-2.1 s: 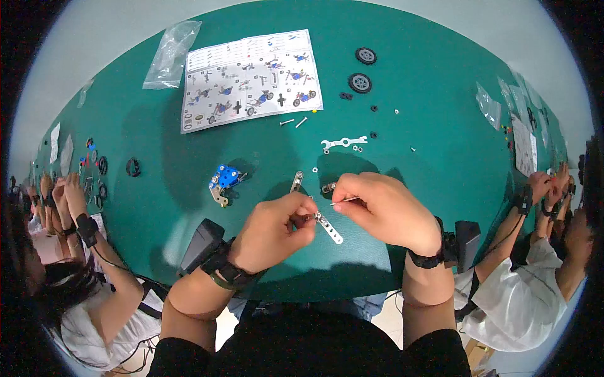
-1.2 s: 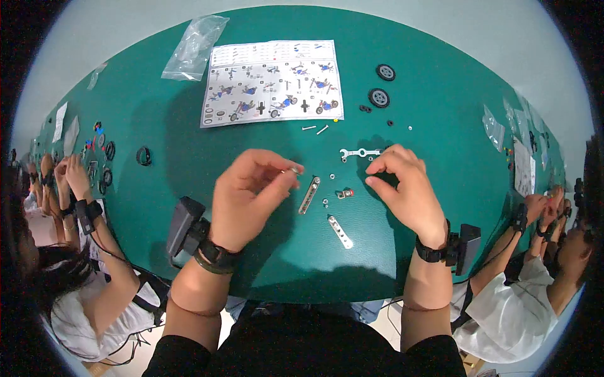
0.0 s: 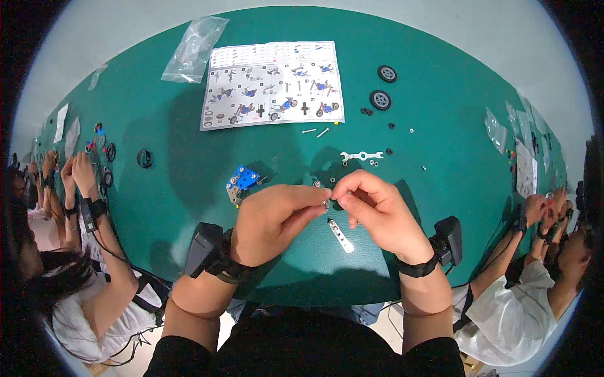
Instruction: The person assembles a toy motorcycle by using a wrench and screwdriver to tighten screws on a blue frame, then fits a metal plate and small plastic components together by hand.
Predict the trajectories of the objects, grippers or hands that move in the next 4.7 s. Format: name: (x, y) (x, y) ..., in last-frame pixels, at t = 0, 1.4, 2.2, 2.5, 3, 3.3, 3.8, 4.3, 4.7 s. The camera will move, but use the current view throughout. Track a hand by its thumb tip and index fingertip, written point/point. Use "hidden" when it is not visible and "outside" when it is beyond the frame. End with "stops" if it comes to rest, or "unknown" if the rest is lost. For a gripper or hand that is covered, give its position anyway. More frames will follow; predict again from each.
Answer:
small metal U-bracket: (327, 203) hidden (311, 203) (320, 205) (320, 204) (321, 197) (326, 193) (324, 188) (322, 188)
left hand: (320, 213)/(323, 196) (314, 215)/(324, 202) (306, 208)/(311, 199) (314, 213)/(318, 202) (314, 210)/(316, 201) (315, 207)/(316, 195) (315, 204)/(320, 196) (317, 208)/(323, 200) (316, 206)/(317, 196)
right hand: (342, 198)/(337, 196) (331, 210)/(323, 210) (336, 207)/(319, 201) (336, 209)/(339, 202) (328, 221)/(332, 203) (330, 209)/(327, 184) (331, 202)/(325, 181) (334, 201)/(330, 183) (334, 201)/(330, 185)

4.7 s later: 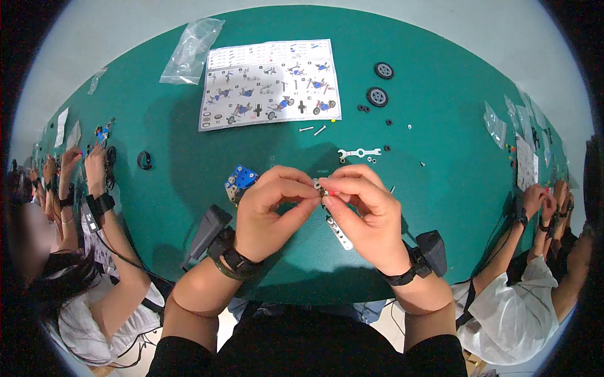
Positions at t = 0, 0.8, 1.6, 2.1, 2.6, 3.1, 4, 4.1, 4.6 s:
small metal U-bracket: (318, 186) (314, 185) (314, 193) (313, 194) (313, 196) (314, 199) (312, 210) (319, 218) hidden
small red piece with metal bracket: (329, 192) (321, 189) (321, 195) (320, 195) (319, 199) (321, 200) (322, 214) (325, 223) (345, 258)
left hand: (313, 204)/(313, 194) (311, 199)/(310, 192) (310, 201)/(308, 186) (313, 202)/(312, 189) (313, 204)/(313, 192) (313, 205)/(309, 194) (303, 213)/(306, 206) (304, 220)/(310, 214) (319, 259)/(333, 259)
right hand: (330, 199)/(326, 183) (324, 197)/(323, 182) (324, 200)/(322, 190) (323, 201)/(320, 188) (325, 203)/(322, 193) (322, 210)/(318, 192) (326, 226)/(322, 203) (327, 235)/(326, 211) (358, 257)/(356, 242)

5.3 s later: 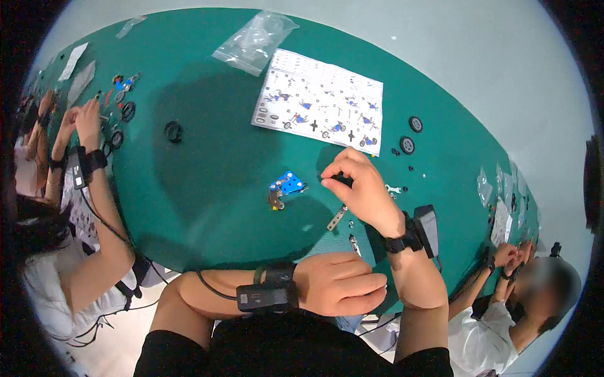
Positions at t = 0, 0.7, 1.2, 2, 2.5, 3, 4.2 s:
small red piece with metal bracket: (383, 269) (380, 269) (378, 264) (380, 250) (381, 241) hidden (378, 238)
left hand: (369, 294)/(378, 290) (369, 269)/(376, 265) (367, 263)/(377, 258) (364, 250)/(378, 249) (365, 253)/(375, 248) (366, 256)/(376, 255) (363, 245)/(374, 237)
right hand: (330, 185)/(331, 180) (334, 172)/(335, 167) (324, 171)/(323, 166) (380, 227)/(387, 224) (390, 242)/(387, 240) (383, 247)/(386, 243) (387, 235)/(382, 233)

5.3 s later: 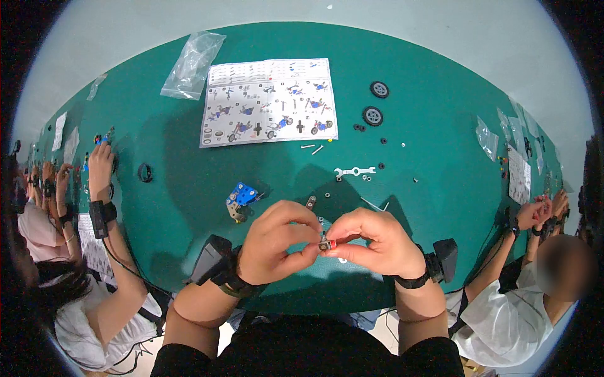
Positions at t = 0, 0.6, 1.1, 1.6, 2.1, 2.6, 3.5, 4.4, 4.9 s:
small metal U-bracket: (324, 244) (323, 245) (327, 249) (324, 249) (322, 246) (318, 238) (316, 227) stops
small red piece with metal bracket: (331, 244) (332, 244) (336, 247) (332, 249) (330, 247) (327, 241) (323, 229) stops
left hand: (318, 246)/(318, 238) (315, 246)/(315, 237) (316, 251)/(316, 244) (315, 248)/(316, 240) (312, 249)/(313, 240) (307, 239)/(311, 231) (308, 227)/(307, 216) stops
right hand: (333, 253)/(332, 236) (334, 253)/(331, 235) (336, 257)/(333, 242) (335, 261)/(333, 243) (334, 259)/(330, 242) (329, 250)/(326, 234) (324, 238)/(323, 222) (325, 240)/(324, 224) (326, 243)/(325, 223)

